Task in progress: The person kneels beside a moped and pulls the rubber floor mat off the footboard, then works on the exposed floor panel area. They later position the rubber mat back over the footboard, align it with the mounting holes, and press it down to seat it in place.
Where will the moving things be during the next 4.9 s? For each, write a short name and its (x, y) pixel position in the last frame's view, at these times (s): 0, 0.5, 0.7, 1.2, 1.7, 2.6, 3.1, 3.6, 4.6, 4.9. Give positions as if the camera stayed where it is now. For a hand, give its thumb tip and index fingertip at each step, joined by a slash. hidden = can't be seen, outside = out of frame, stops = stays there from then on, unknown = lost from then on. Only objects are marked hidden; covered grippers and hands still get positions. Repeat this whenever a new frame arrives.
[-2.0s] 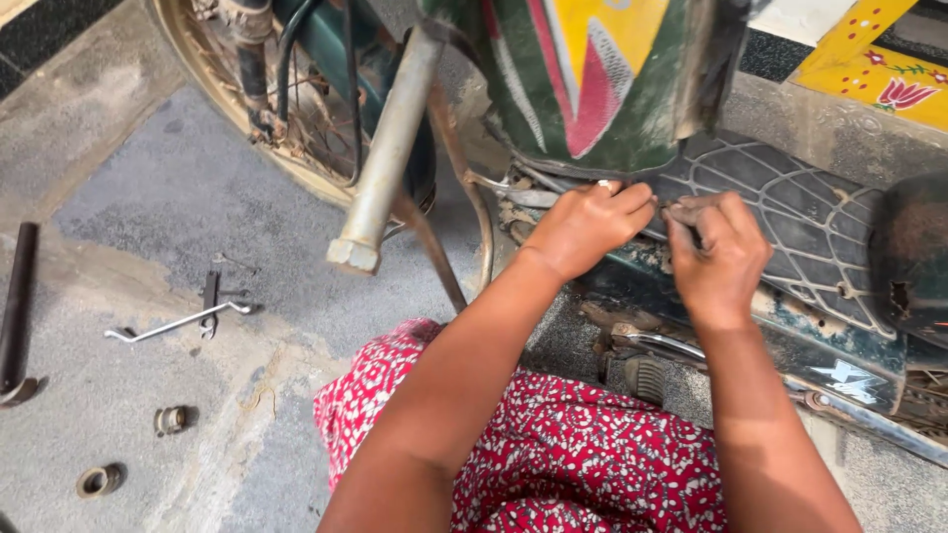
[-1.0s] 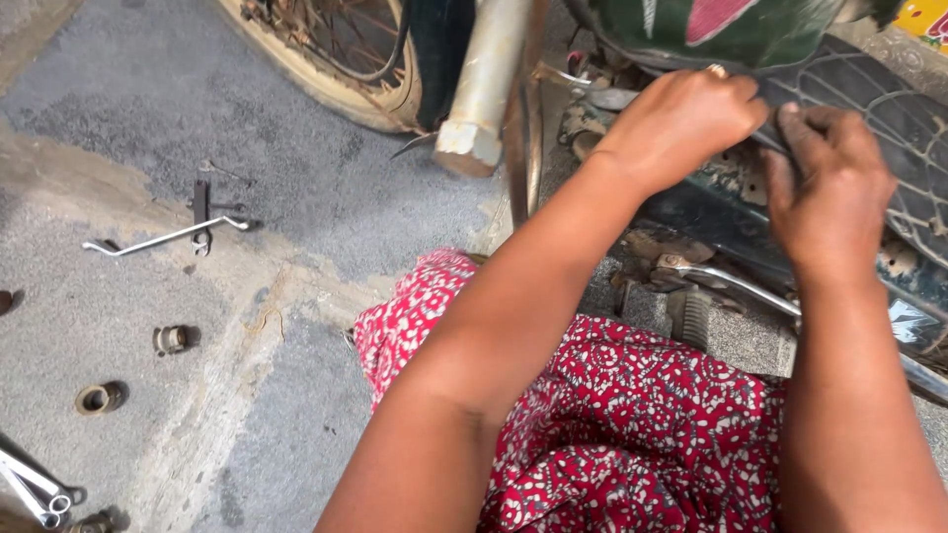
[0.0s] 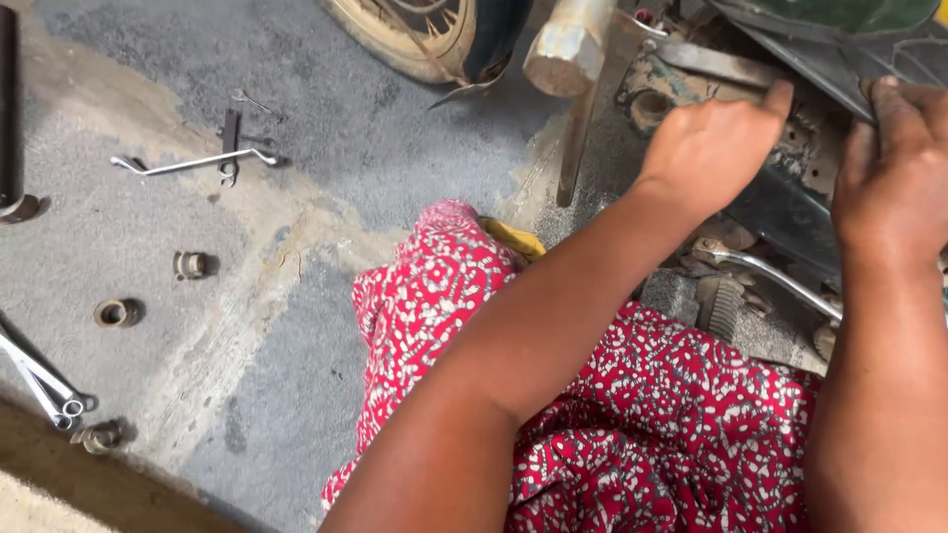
black rubber floor mat with web pattern: (896, 67) (898, 72) (886, 64) (913, 63) (881, 63) (889, 73) (928, 66) (933, 58) (947, 82) outside
left hand: (742, 135)/(769, 85) (764, 114)/(773, 106) (761, 115)/(777, 90) (766, 123)/(774, 98) (768, 114)/(773, 111) (758, 106)/(766, 101) (754, 104)/(758, 102) (763, 106)/(762, 106) stops

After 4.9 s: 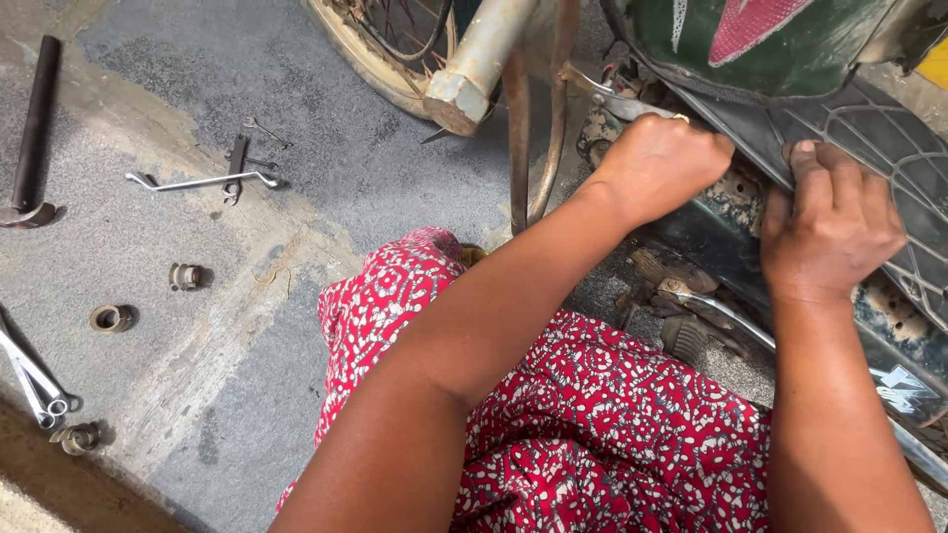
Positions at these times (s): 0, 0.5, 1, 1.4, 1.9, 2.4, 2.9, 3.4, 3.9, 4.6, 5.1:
black rubber floor mat with web pattern: (871, 148) (869, 143) (863, 156) (869, 158) (881, 142) (864, 137) (853, 134) (851, 132) (863, 182) stops
left hand: (703, 155)/(701, 152) (693, 152)/(693, 151) (684, 157)/(682, 152) (678, 154)/(683, 137) (742, 161)/(772, 135) (747, 148)/(752, 121) (746, 140)/(741, 131) (742, 147)/(736, 137) (740, 153)/(732, 147) (762, 170)/(765, 159) (768, 164)/(766, 160)
right hand: (804, 203)/(804, 169) (808, 207)/(805, 172) (807, 223)/(802, 186) (798, 217)/(813, 177) (801, 207)/(809, 168) (799, 216)/(812, 173) (795, 219)/(803, 177) (801, 222)/(805, 181) (724, 228)/(736, 205) (737, 214)/(748, 226) (733, 217)/(745, 193)

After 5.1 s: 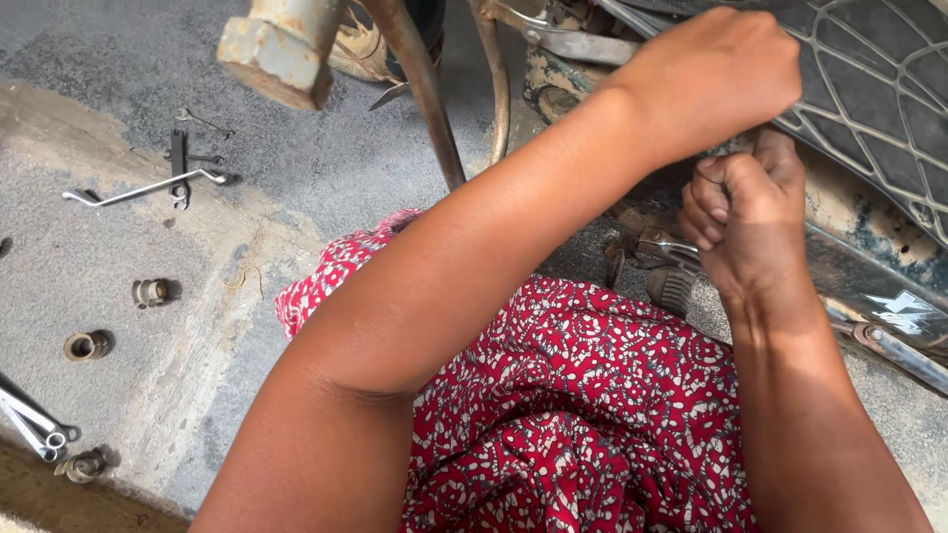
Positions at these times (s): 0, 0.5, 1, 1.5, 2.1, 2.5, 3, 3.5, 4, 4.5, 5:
black rubber floor mat with web pattern: (874, 89) (887, 91) (885, 94) (918, 88) (903, 77) (905, 84) (889, 107) (894, 86) (848, 45) (822, 46) (832, 51)
left hand: (752, 85)/(749, 81) (759, 69)/(759, 64) (751, 70)/(759, 61) (743, 76)/(756, 66) (670, 97)/(679, 115) (632, 55)/(653, 71) (654, 43)/(645, 109) (694, 91)/(660, 111) (709, 135)/(702, 82) (731, 113)/(722, 94) (679, 64)/(691, 81)
right hand: (711, 160)/(724, 128) (721, 155)/(731, 133) (744, 163)/(744, 126) (762, 175)/(747, 160) (756, 151)/(799, 64) (779, 148)/(790, 72) (753, 151)/(780, 77) (763, 135)/(789, 67) (800, 127)/(793, 85) (790, 129)/(793, 95) (783, 125)/(786, 82)

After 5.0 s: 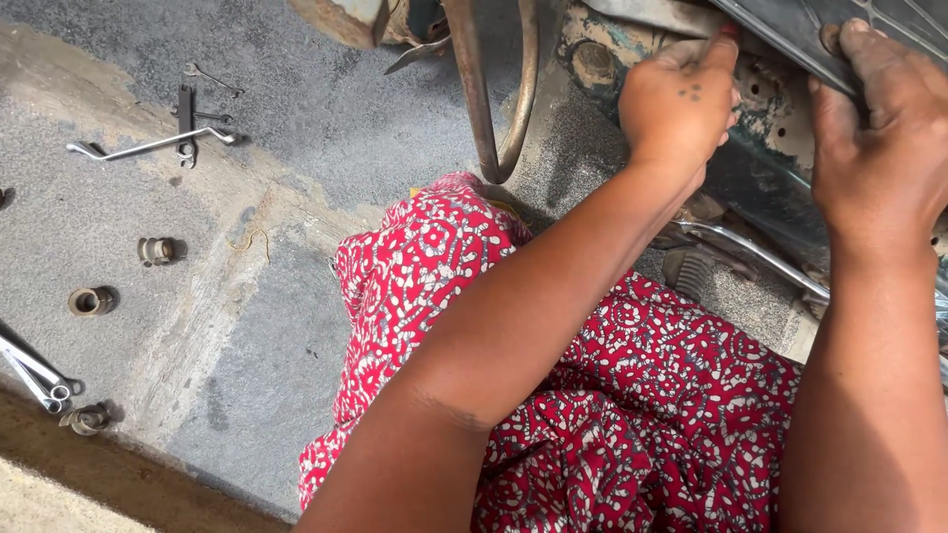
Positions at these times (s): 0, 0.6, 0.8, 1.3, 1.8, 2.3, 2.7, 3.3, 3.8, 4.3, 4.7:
black rubber floor mat with web pattern: (901, 22) (889, 5) (886, 9) (884, 5) (872, 13) (872, 3) (898, 6) (895, 1) (896, 8) (876, 6) (851, 12)
left hand: (730, 34)/(738, 53) (743, 31)/(744, 79) (746, 32)/(742, 82) (743, 32)/(738, 79) (747, 29)/(753, 78) (745, 14)/(750, 69) (737, 26)/(738, 81) (748, 40)/(752, 78) (765, 131)/(764, 65) (771, 116)/(775, 67) (772, 108)/(775, 58)
right hand: (838, 99)/(848, 53) (845, 97)/(855, 58) (849, 104)/(852, 53) (851, 105)/(843, 58) (828, 110)/(834, 81) (834, 104)/(846, 64) (852, 124)/(847, 62) (842, 113)/(850, 67) (855, 113)/(855, 75) (852, 111)/(856, 82) (851, 111)/(853, 75)

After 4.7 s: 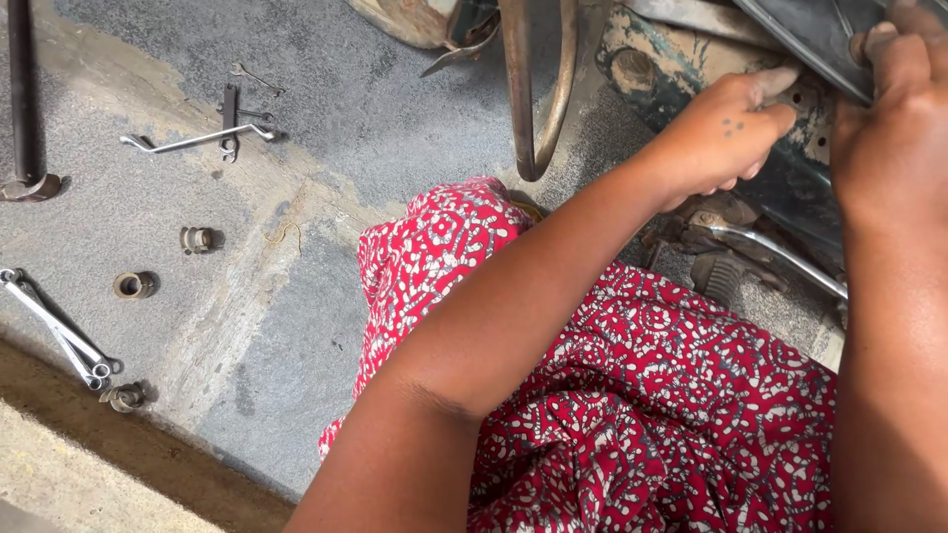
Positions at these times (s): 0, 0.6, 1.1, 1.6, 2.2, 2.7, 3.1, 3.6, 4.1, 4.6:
black rubber floor mat with web pattern: (874, 15) (859, 34) (869, 59) outside outside outside outside stops
dark green metal footboard panel with peeling paint: (812, 170) (812, 170) (813, 166) (808, 152) (791, 166) (792, 171) (813, 197) (800, 196) (806, 199) (808, 207)
left hand: (789, 112)/(794, 62) (785, 111)/(775, 53) (762, 143)/(702, 200) (767, 100)/(664, 130) (751, 120)/(656, 153) (745, 122)/(661, 152) (749, 131)/(673, 150) (747, 129)/(697, 147) (749, 137)/(714, 148) (755, 150)/(692, 167)
right hand: (872, 115)/(873, 79) (870, 114)/(882, 55) (872, 124)/(886, 73) (860, 114)/(886, 61) (853, 113)/(879, 54) (848, 126)/(902, 55) outside outside outside outside

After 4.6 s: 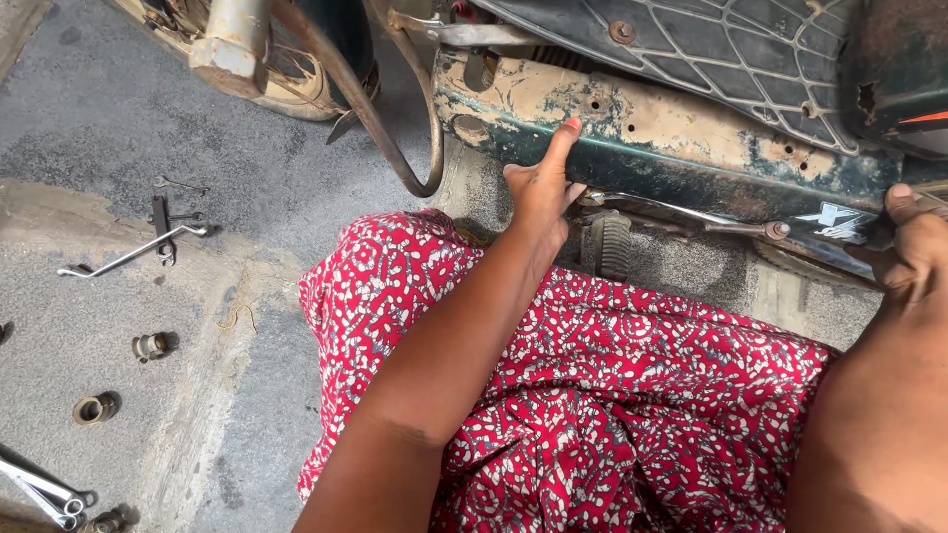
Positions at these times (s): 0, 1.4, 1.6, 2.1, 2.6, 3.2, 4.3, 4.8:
dark green metal footboard panel with peeling paint: (661, 154) (648, 137) (652, 133) (654, 129) (659, 134) stops
left hand: (575, 122)/(549, 150) (572, 99)/(547, 119) (576, 95)/(536, 122) (576, 92)/(534, 114) (581, 94)/(539, 122) (580, 95)/(537, 122) (583, 101)/(541, 131) (581, 103)/(537, 132)

